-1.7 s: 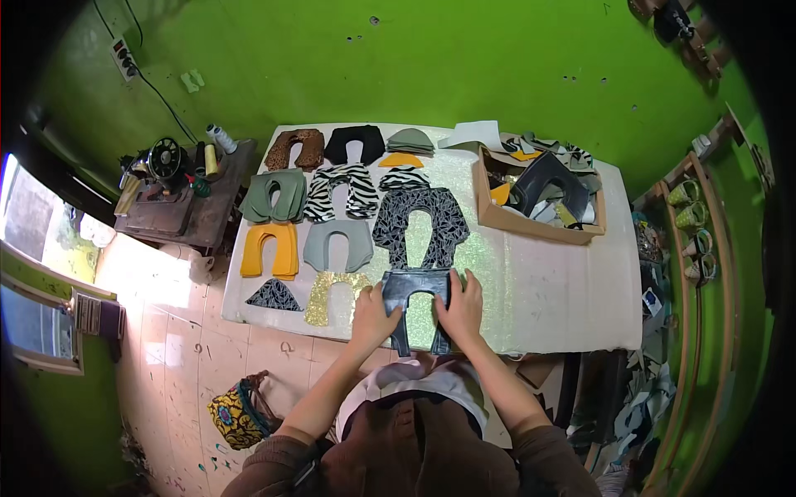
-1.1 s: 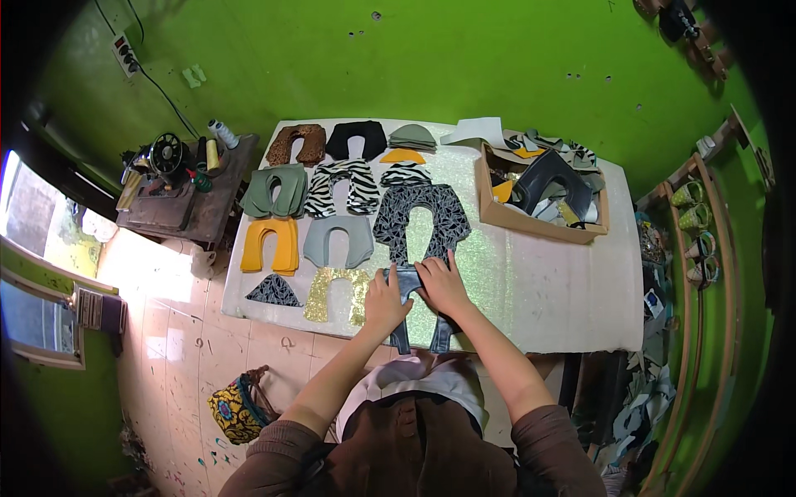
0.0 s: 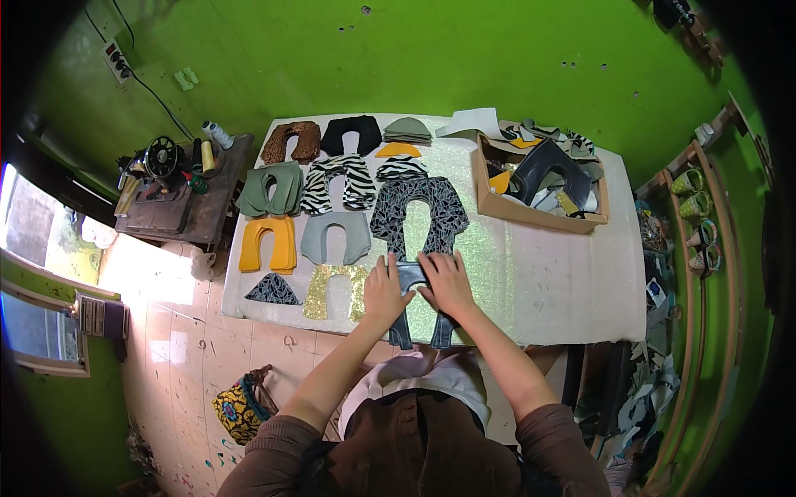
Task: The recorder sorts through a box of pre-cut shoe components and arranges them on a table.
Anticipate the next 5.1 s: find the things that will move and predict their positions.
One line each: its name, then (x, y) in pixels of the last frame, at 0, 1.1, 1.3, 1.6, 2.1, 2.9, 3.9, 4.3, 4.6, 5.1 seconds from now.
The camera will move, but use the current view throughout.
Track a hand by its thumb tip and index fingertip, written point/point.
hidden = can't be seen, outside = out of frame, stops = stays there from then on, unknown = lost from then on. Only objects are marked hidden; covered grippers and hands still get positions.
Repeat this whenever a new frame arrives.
black U-shaped leather piece: (413, 275) (423, 273) (427, 273) (430, 273) (430, 273) (430, 273) (430, 273) (430, 273) (430, 273) hidden
black U-shaped leather piece: (551, 157) (551, 157) (551, 157) (551, 157) (551, 155) (548, 159) (554, 147) (479, 192) (434, 246) (420, 269)
left hand: (412, 293)/(390, 254) (417, 297)/(401, 270) (420, 291)/(402, 266) (468, 249)/(465, 232) (530, 184)/(530, 173) (528, 179)/(522, 157) (502, 168)/(498, 162) (422, 219)/(420, 212) (389, 275)/(386, 270) (383, 293)/(377, 288)
right hand: (423, 288)/(423, 256) (427, 301)/(443, 272) (432, 296)/(444, 269) (496, 253)/(501, 252) (568, 188)/(574, 168) (564, 183)/(568, 172) (579, 161)/(569, 157) (512, 209)/(507, 198) (470, 253)/(470, 234) (458, 284)/(457, 268)

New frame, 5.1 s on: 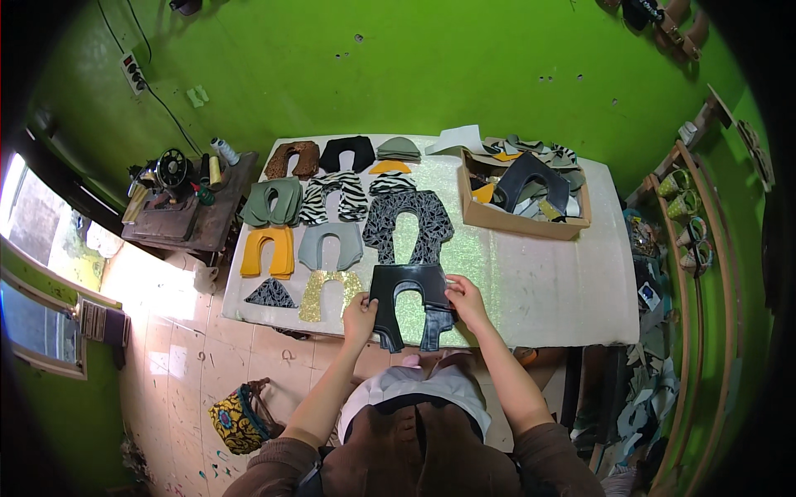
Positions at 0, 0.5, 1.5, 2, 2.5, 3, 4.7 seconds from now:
black U-shaped leather piece: (408, 275) (411, 281) (412, 281) (432, 270) (432, 270) (432, 270) hidden
black U-shaped leather piece: (531, 168) (531, 168) (531, 168) (531, 168) (543, 163) (531, 169) (414, 273)
left hand: (375, 300)/(369, 295) (377, 308)/(368, 297) (382, 310)/(369, 293) (427, 272)/(424, 250) (498, 207)/(496, 186) (499, 188)/(487, 170) (384, 294)/(383, 291)
right hand: (446, 291)/(446, 276) (451, 299)/(454, 286) (453, 304)/(456, 291) (501, 266)/(502, 266) (561, 205)/(565, 193) (548, 202)/(555, 196) (439, 278)/(436, 274)

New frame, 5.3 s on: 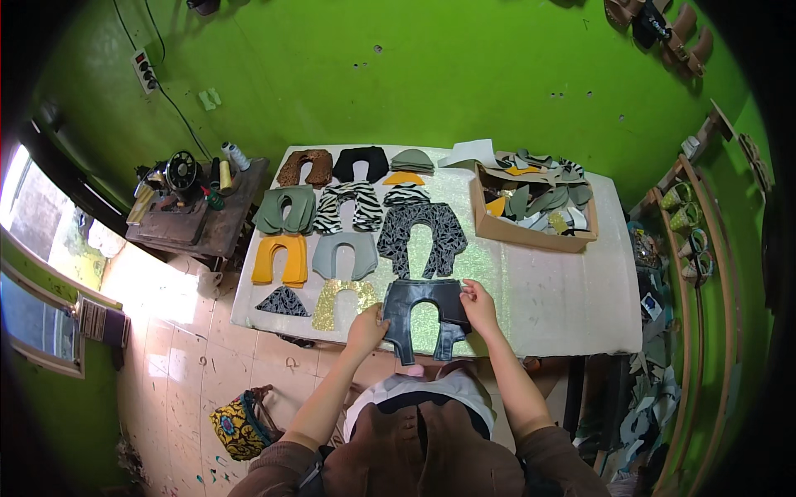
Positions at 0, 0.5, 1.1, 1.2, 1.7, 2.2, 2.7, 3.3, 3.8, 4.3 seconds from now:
light grey U-shaped cutout: hidden hidden hidden hidden hidden hidden (557, 158) (548, 208) stops
green U-shaped cutout: hidden hidden (533, 159) (533, 159) (533, 159) (533, 159) (533, 159) (534, 160) (523, 170) (535, 175)
left hand: (388, 322)/(379, 305) (400, 327)/(382, 303) (489, 296)/(486, 274) (500, 289)/(497, 267) (518, 228)/(518, 210) (516, 172)/(509, 156) (504, 177)/(490, 166) (512, 168)/(494, 164) (520, 179)/(506, 175) (538, 190)/(525, 185)
right hand: (460, 294)/(462, 280) (448, 313)/(454, 293) (510, 295)/(510, 279) (519, 290)/(518, 274) (565, 230)/(563, 221) (572, 174)/(578, 166) (576, 175)/(572, 172) (546, 161)/(545, 158) (532, 179)/(533, 175) (549, 196)/(543, 189)

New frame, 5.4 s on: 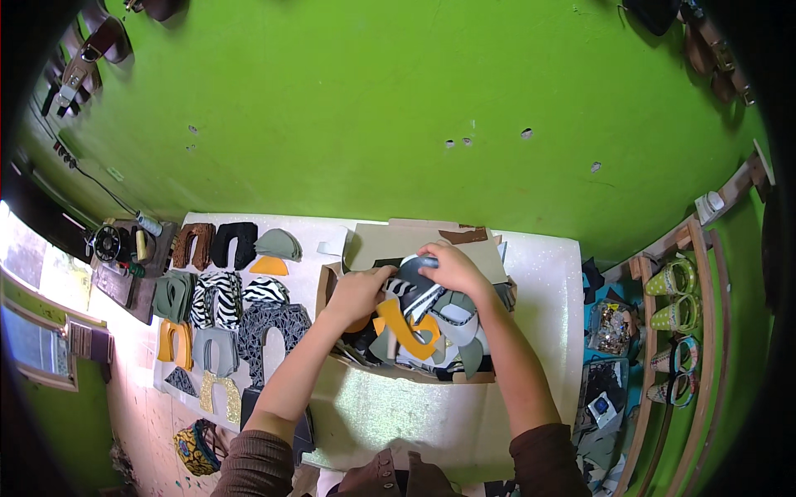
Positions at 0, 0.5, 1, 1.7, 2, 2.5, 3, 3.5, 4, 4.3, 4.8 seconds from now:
black U-shaped leather piece: hidden hidden (371, 337) (338, 305) stops
white leather cutout: (333, 242) (390, 293) hidden hidden hidden hidden hidden hidden hidden hidden hidden
small black patterned cutout: (419, 266) (436, 268) (426, 260) hidden hidden hidden hidden hidden hidden hidden hidden
brown leopard-print cutout: (463, 235) (463, 235) (463, 235) (463, 235) (454, 237) (487, 234) (440, 350) hidden hidden hidden hidden
grey and beige half-moon pieces: hidden hidden hidden hidden hidden hidden (508, 246) (497, 255) (494, 271) (511, 248) (444, 328)
left hand: (385, 294)/(391, 272) (403, 363)/(416, 350) (378, 297)/(376, 272) (427, 270)/(428, 257) (438, 245)/(428, 231) (438, 265)/(426, 250) (422, 237)/(425, 233) (449, 305)/(474, 283) unknown
right hand: (419, 273)/(422, 254) (458, 354)/(455, 344) (425, 286)/(419, 263) (472, 254)/(475, 240) (467, 244)/(471, 238) (513, 245)/(514, 245) (449, 338)/(443, 334) (499, 263)/(492, 240) (502, 272)/(504, 260) (513, 257)/(514, 246) (483, 266)/(483, 247)

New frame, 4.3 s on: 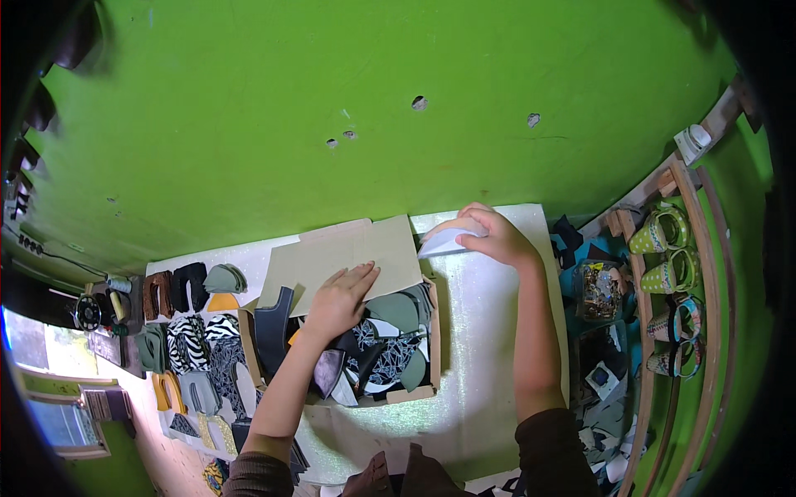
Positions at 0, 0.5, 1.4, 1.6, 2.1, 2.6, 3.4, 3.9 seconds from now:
grey and beige half-moon pieces: (450, 236) (384, 344) stops
green half-moon piece: (419, 240) (425, 238) (422, 224) (383, 285) (377, 339) stops
small zebra-print piece: hidden hidden hidden hidden hidden hidden (436, 311) (472, 275)
left hand: (358, 299)/(377, 266) (339, 311)/(344, 278) (325, 305)/(336, 273) (327, 307)/(335, 277) (375, 398)/(365, 371) (371, 394)/(356, 389) unknown
right hand: (457, 245)/(458, 230) (433, 255)/(429, 234) (443, 228)/(445, 227) (398, 266)/(400, 259) (455, 312)/(451, 298) (434, 353)/(441, 316) (431, 333)/(430, 315) (464, 298)/(480, 265)

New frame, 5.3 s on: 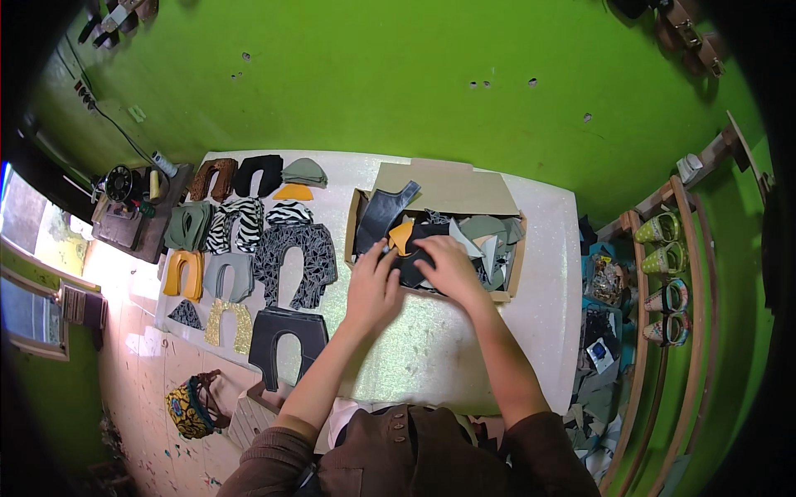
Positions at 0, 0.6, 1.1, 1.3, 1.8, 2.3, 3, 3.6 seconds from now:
black U-shaped leather piece: (373, 229) (433, 203) (432, 206) (414, 191) (342, 258) (298, 308) (301, 322) (296, 318)
left hand: (398, 273)/(394, 250) (401, 264)/(397, 245) (389, 229)/(389, 226) (363, 234)/(365, 229) (291, 284)/(297, 276) (265, 320)/(269, 311) (272, 335)/(268, 315) (282, 339)/(274, 311)
right hand: (421, 264)/(424, 244) (440, 234)/(444, 228) (464, 256)/(461, 245) (492, 250)/(496, 232) (380, 294)/(379, 282) (330, 324)/(337, 312) (332, 344)/(347, 331) (304, 335)/(293, 308)

